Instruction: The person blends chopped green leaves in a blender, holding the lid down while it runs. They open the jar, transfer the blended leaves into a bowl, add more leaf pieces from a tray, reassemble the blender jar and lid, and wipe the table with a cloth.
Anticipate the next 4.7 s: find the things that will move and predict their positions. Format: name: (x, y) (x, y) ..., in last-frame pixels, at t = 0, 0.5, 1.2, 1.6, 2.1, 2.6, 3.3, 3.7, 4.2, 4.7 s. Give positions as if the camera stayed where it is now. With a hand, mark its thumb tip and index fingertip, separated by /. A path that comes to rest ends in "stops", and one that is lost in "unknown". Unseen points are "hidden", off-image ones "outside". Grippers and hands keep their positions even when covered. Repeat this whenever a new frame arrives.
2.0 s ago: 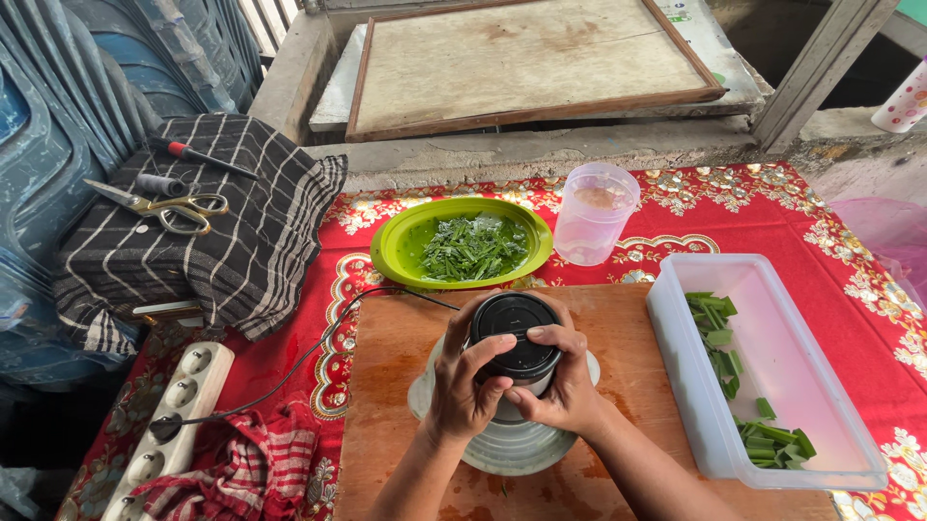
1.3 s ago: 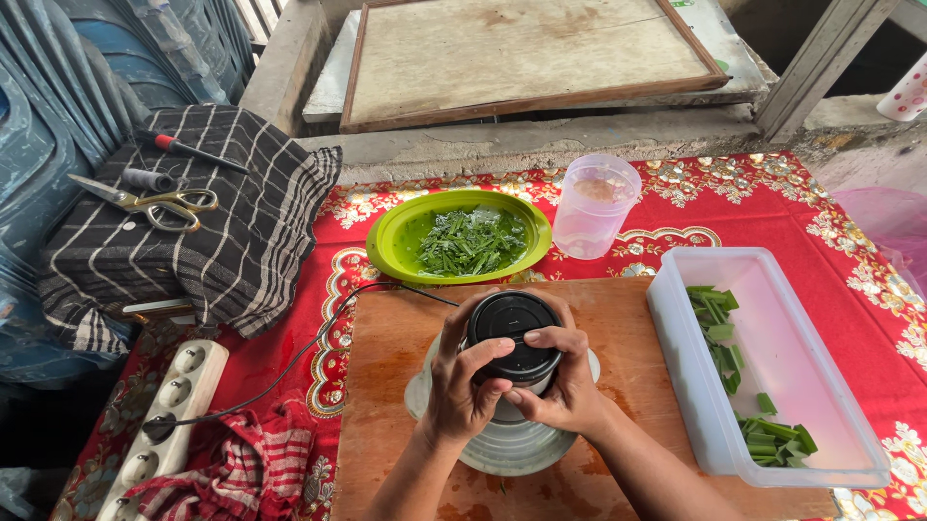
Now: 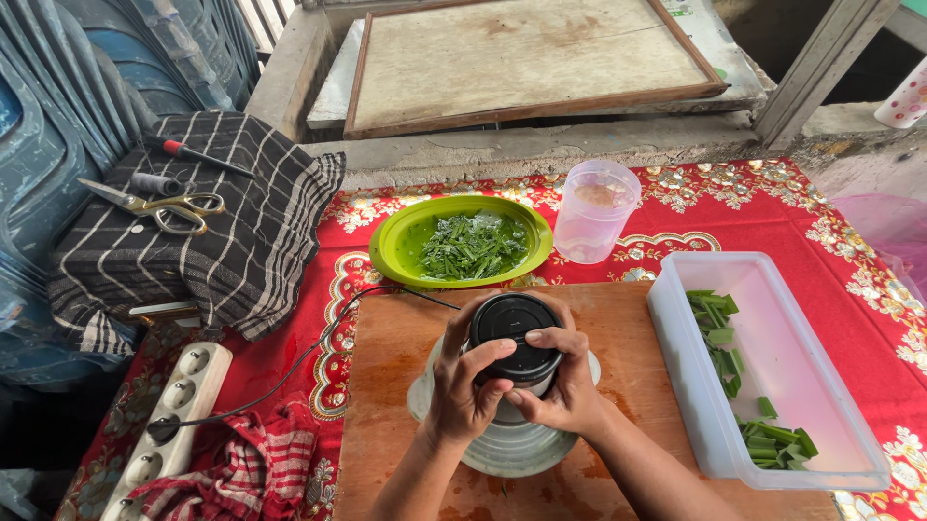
right hand: (505, 395)/(538, 337) (504, 396)/(538, 334) (504, 396)/(538, 334) (507, 394)/(542, 336) (511, 386)/(549, 330) (516, 389)/(555, 339) stops

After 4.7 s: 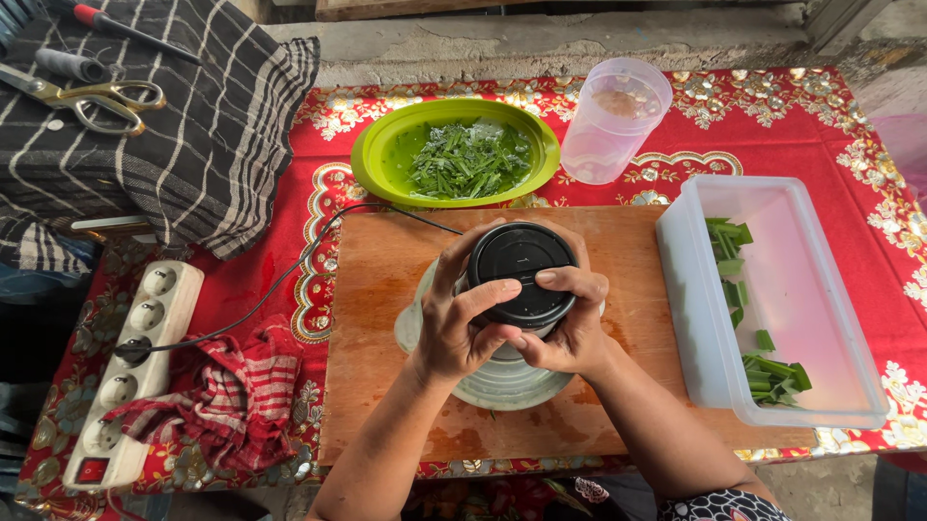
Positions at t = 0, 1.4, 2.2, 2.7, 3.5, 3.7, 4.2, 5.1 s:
black and steel blender motor unit: (520, 281) (523, 277) (519, 279) (513, 300) (526, 305) (545, 313) (637, 254) (622, 225)
left hand: (518, 340)/(515, 281) (518, 332)/(512, 276) (513, 330)/(509, 276) (515, 360)/(433, 250) (558, 345)/(484, 257) (572, 357)/(498, 261) (554, 359)/(481, 257) (539, 345)/(508, 292)
right hand: (509, 333)/(555, 283) (516, 331)/(558, 284) (513, 329)/(556, 277) (562, 337)/(590, 241) (604, 349)/(617, 284) (565, 347)/(609, 248) (678, 267)/(692, 187) (663, 220)/(623, 198)

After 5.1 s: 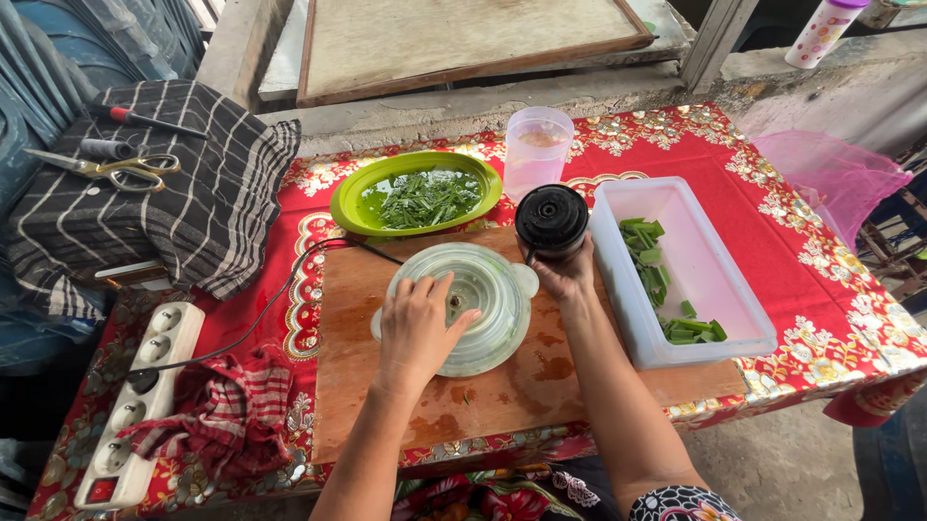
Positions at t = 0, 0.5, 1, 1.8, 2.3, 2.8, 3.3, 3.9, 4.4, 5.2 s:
black and steel blender motor unit: (552, 227) (572, 220) stops
clear round plastic blender lid: (458, 307) (463, 306) (459, 305) (317, 308) (311, 330) (320, 323) stops
blender blade with white shaft: hidden hidden hidden (451, 311) (441, 312) (436, 278) (446, 274) (476, 255) (553, 276) (620, 234)
left hand: (479, 314)/(450, 274) (466, 305)/(435, 248) (428, 293)/(397, 267) (286, 312)/(228, 297) (285, 329)/(224, 310) (299, 328)/(256, 309) (357, 325)/(349, 300) (354, 323)/(352, 304) (371, 326)/(383, 343) (373, 322)/(393, 320)
right hand: (584, 219)/(549, 205) (597, 230)/(555, 211) (593, 250)/(536, 258) (473, 286)/(470, 262) (440, 313)/(443, 300) (459, 285)/(459, 266) (473, 274)/(472, 261) (495, 241)/(499, 228) (562, 255)/(569, 249) (651, 210)/(652, 203)

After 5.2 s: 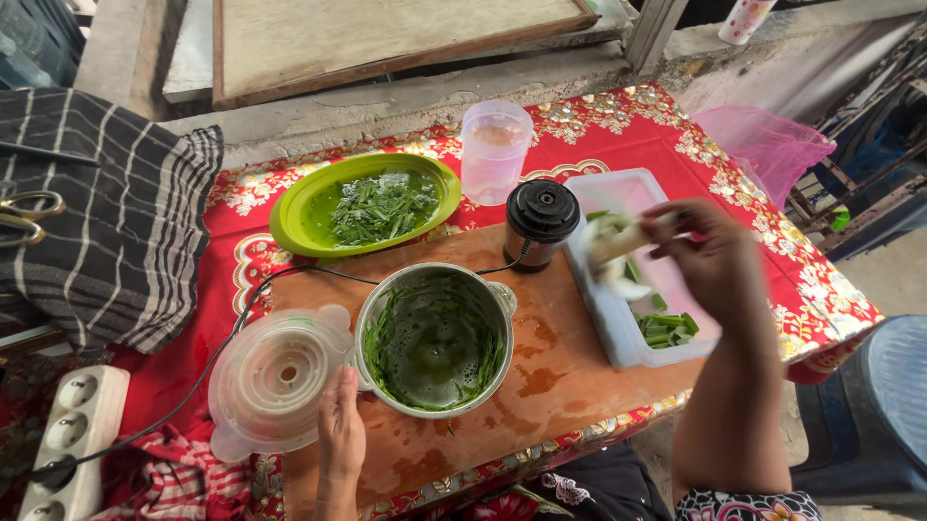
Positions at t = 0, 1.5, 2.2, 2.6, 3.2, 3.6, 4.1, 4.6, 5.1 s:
steel blender bowl: (433, 339) (443, 339) (452, 346) (451, 346) (448, 343) (450, 342) (454, 344) (444, 340) (444, 337)
clump of blended green leaves: (432, 344) (443, 370) (445, 347) (454, 377) (438, 377) (416, 377) (399, 396) (430, 365) (411, 375)
left hand: (343, 370)/(365, 360) (342, 359)/(365, 345) (348, 361)/(367, 360) (356, 359)/(370, 367) (352, 354)/(367, 369) (355, 354)/(370, 364) (356, 355)/(367, 352) (349, 354)/(366, 355) (350, 351)/(365, 364)
right hand: (643, 223)/(641, 213) (417, 352)/(389, 324) (430, 415)/(390, 385) (471, 333)/(476, 326) (477, 357)/(459, 363) (455, 388)/(459, 378) (413, 376)/(401, 344) (487, 327)/(488, 307) (452, 358)/(425, 344)

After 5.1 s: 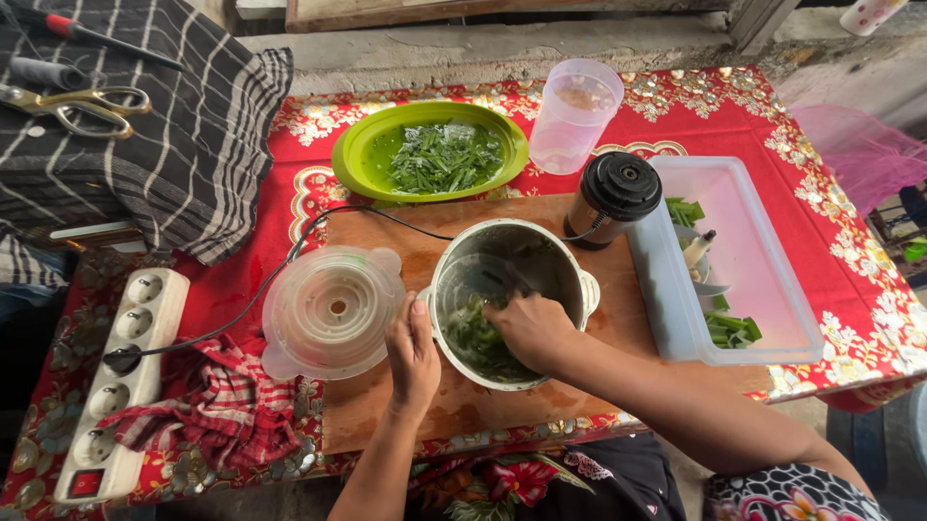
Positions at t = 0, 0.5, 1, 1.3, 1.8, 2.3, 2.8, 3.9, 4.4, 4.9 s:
steel blender bowl: (510, 304) (454, 205) (383, 132) (360, 128) (365, 131) (378, 138) (433, 156) (464, 295) stops
clump of blended green leaves: (484, 336) (459, 216) (448, 74) (452, 118) (446, 159) stops
left hand: (418, 301)/(429, 316) (359, 192)/(372, 214) (306, 144)/(324, 160) (285, 145)/(304, 155) (288, 146)/(305, 162) (293, 147)/(307, 148) (326, 148)/(351, 164) (376, 249)/(391, 270) (382, 248)/(387, 270) (385, 249)/(389, 269)
right hand: (511, 326)/(484, 307) (471, 221)/(453, 190) (459, 103)/(457, 77) (474, 141)/(469, 119) (464, 161)/(450, 157) (420, 112)/(402, 103) (392, 174)/(378, 166) (480, 352)/(462, 351) (453, 363)/(423, 342) (489, 354)/(469, 354)

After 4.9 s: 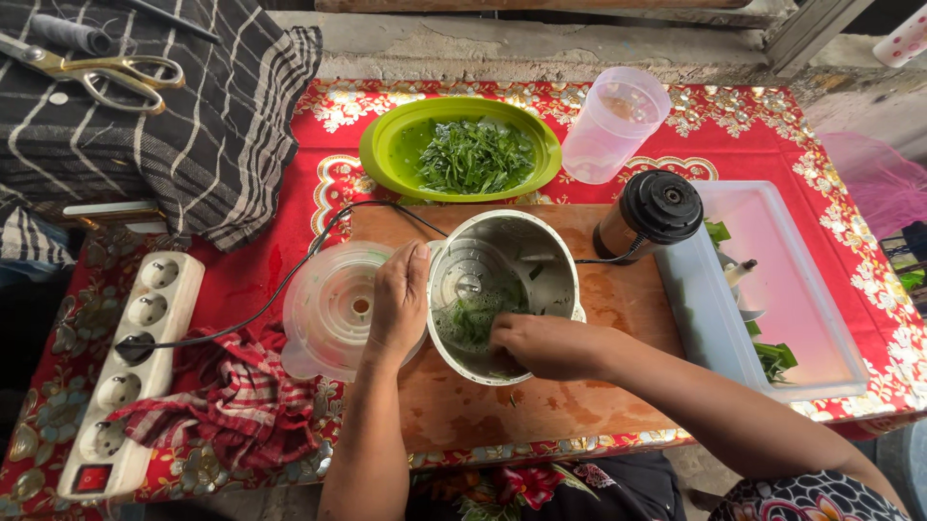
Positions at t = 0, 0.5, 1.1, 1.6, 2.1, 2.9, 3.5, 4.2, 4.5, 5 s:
right hand: (515, 360)/(493, 357) (516, 332)/(522, 330) (506, 388)/(460, 345) (516, 336)/(519, 326) (462, 311)/(433, 292) (483, 365)/(483, 352) (464, 334)/(441, 274) (494, 367)/(499, 355) (552, 288)/(526, 242) (515, 343)/(521, 340)

